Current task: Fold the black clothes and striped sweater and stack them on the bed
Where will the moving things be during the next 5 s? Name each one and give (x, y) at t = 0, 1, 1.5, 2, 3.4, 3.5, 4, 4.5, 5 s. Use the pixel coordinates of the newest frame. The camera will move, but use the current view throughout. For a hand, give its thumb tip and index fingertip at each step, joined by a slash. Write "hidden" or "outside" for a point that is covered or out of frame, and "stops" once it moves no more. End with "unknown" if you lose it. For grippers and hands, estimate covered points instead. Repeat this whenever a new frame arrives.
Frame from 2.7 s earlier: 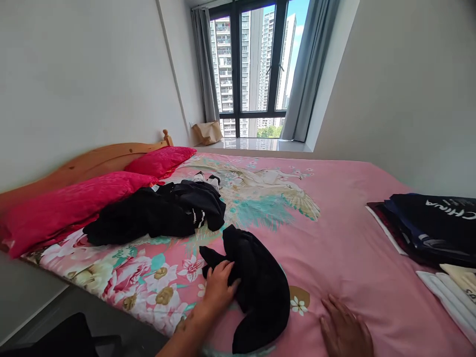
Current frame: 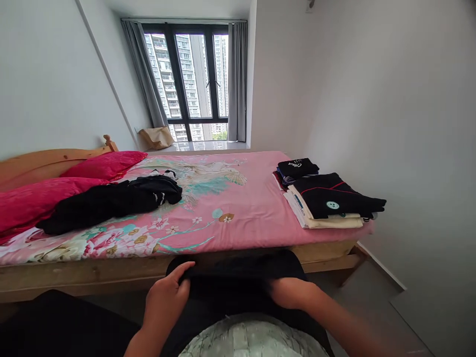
black shorts: (231, 283) (240, 283) (247, 262) (247, 264) (282, 273) (285, 271) (268, 268) (246, 266) (244, 264)
left hand: (184, 279)/(193, 264) (214, 264)/(228, 245) (195, 256)/(200, 247) (226, 230)/(224, 226) unknown
right hand: (266, 289)/(261, 287) (271, 273)/(258, 267) (303, 247)/(287, 231) (275, 258)/(272, 245) (316, 256)/(298, 252) (327, 245)/(312, 241) (329, 247)/(315, 242) (316, 239)/(296, 235) (249, 258)/(227, 253)

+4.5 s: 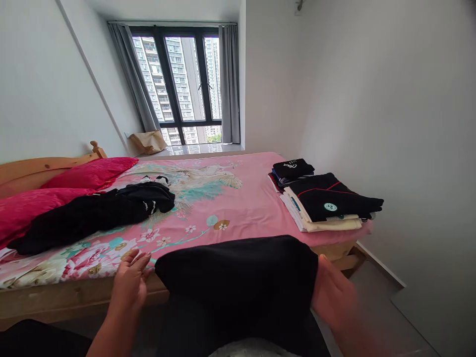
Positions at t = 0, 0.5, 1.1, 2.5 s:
black shorts: (242, 288) (238, 286) (247, 302) (255, 275)
left hand: (150, 252)/(144, 248) (234, 295)/(239, 259) (243, 309)/(243, 291) (255, 268)/(256, 259)
right hand: (317, 252)/(295, 248) (243, 283)/(219, 275) (260, 346)/(250, 317) (257, 264)/(251, 255)

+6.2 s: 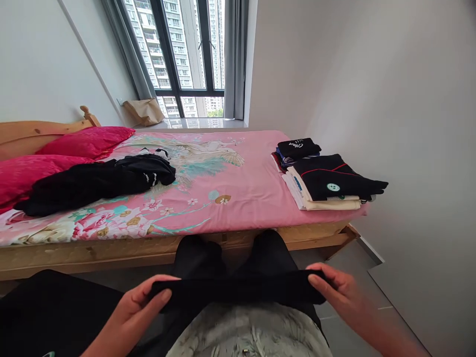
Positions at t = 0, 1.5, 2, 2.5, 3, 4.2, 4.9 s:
black shorts: (239, 291) (216, 243) (139, 265) (160, 303) (171, 303) (213, 270) (222, 271)
left hand: (169, 292)/(179, 284) (142, 206)/(155, 202) (99, 210)/(133, 210) (150, 228)/(184, 272) (166, 240)/(194, 280) (199, 208)/(204, 221) (220, 249)/(230, 240)

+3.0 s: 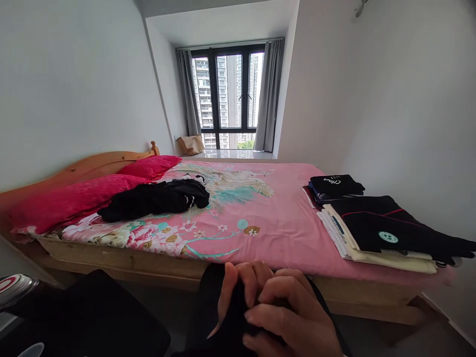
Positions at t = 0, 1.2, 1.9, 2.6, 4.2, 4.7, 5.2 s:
black shorts: (234, 322) (257, 304) (263, 308) (275, 293) (322, 244) (302, 249) (259, 185)
left hand: (229, 262)/(248, 307) (252, 237)/(252, 250) (268, 282)/(278, 275) (274, 246)/(279, 237) (277, 298)/(281, 276) (258, 251)/(257, 249) (224, 185)/(221, 182)
right hand: (248, 324)/(250, 320) (276, 312)/(271, 264) (298, 304)/(283, 278) (309, 279)/(323, 286) (369, 187)/(364, 182) (357, 193)/(359, 193) unknown

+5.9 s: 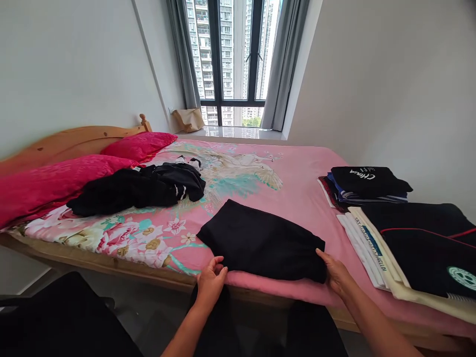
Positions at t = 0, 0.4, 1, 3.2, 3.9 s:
black shorts: (260, 243) (261, 241) (254, 239) (252, 247) (252, 247)
left hand: (225, 264)/(222, 257) (228, 237)/(229, 233) (282, 232)/(281, 221) unknown
right hand: (313, 249)/(311, 248) (314, 246)/(312, 247) (315, 244)/(311, 244) (291, 242)/(298, 240) (301, 255)/(300, 255)

